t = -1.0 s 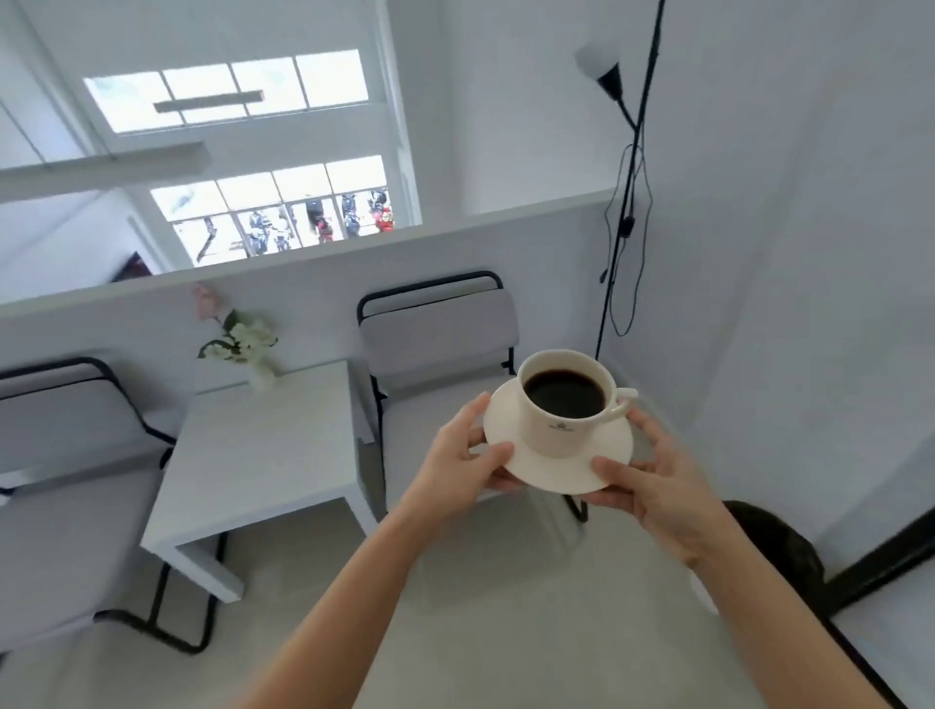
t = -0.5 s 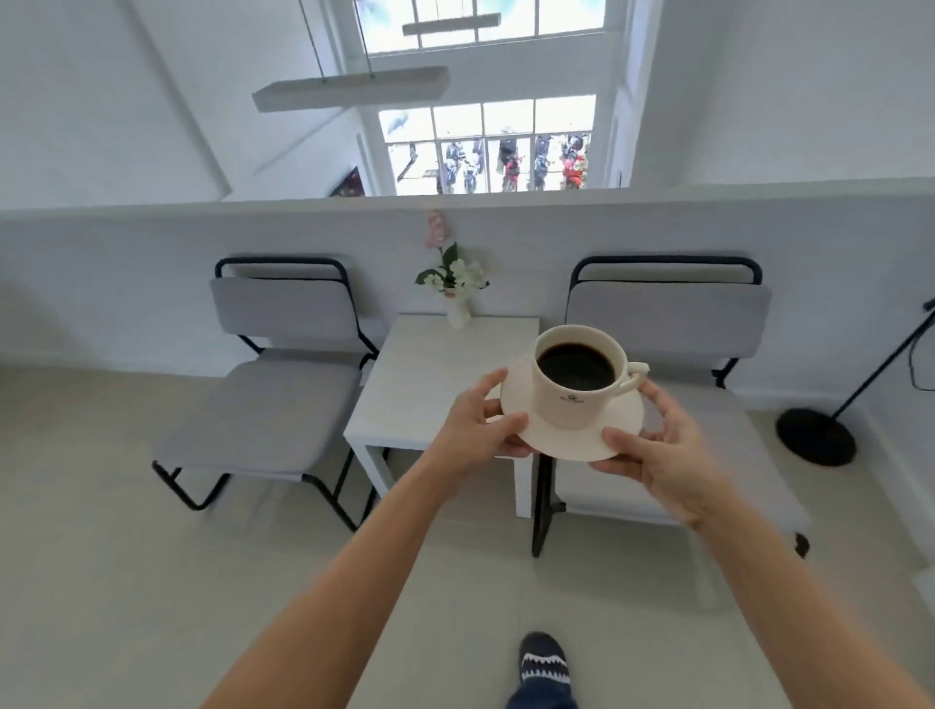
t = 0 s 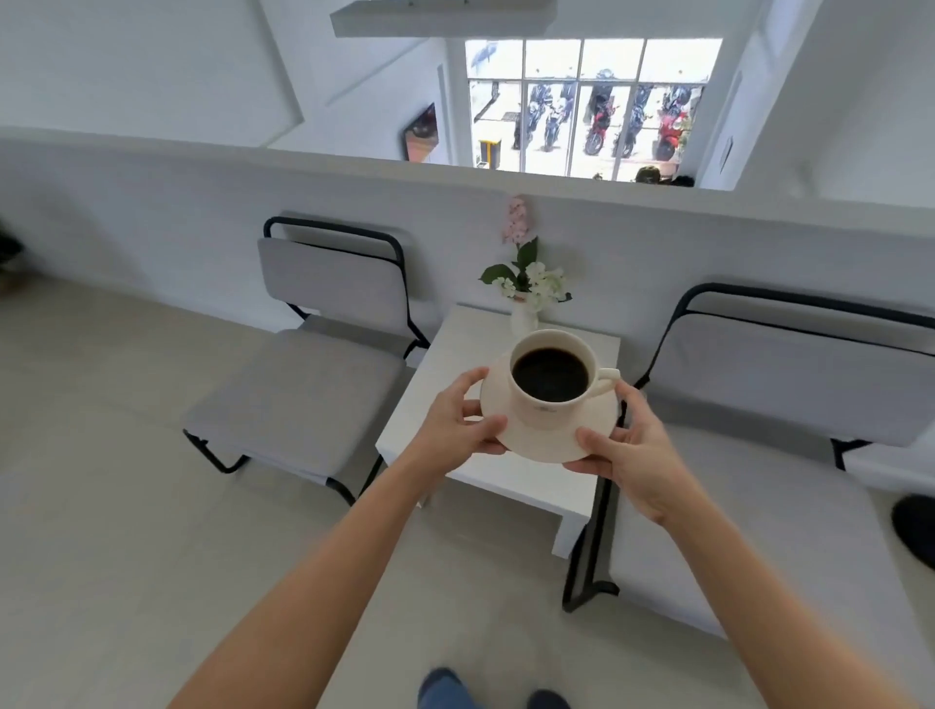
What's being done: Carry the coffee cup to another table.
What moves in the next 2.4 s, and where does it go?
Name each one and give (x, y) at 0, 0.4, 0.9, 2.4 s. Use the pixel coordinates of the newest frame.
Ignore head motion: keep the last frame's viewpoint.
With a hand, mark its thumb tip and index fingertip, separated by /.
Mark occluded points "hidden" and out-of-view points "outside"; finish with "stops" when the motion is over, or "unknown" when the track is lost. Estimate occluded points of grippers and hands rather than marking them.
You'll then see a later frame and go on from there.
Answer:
cream coffee cup with saucer: (549, 395) (510, 344) (502, 372) (492, 413)
left hand: (505, 417)/(492, 369) (476, 355)/(475, 324) (478, 379)/(480, 356) (471, 409)/(474, 394)
right hand: (575, 438)/(599, 379) (524, 370)/(544, 332) (508, 386)/(531, 363) (510, 432)/(525, 409)

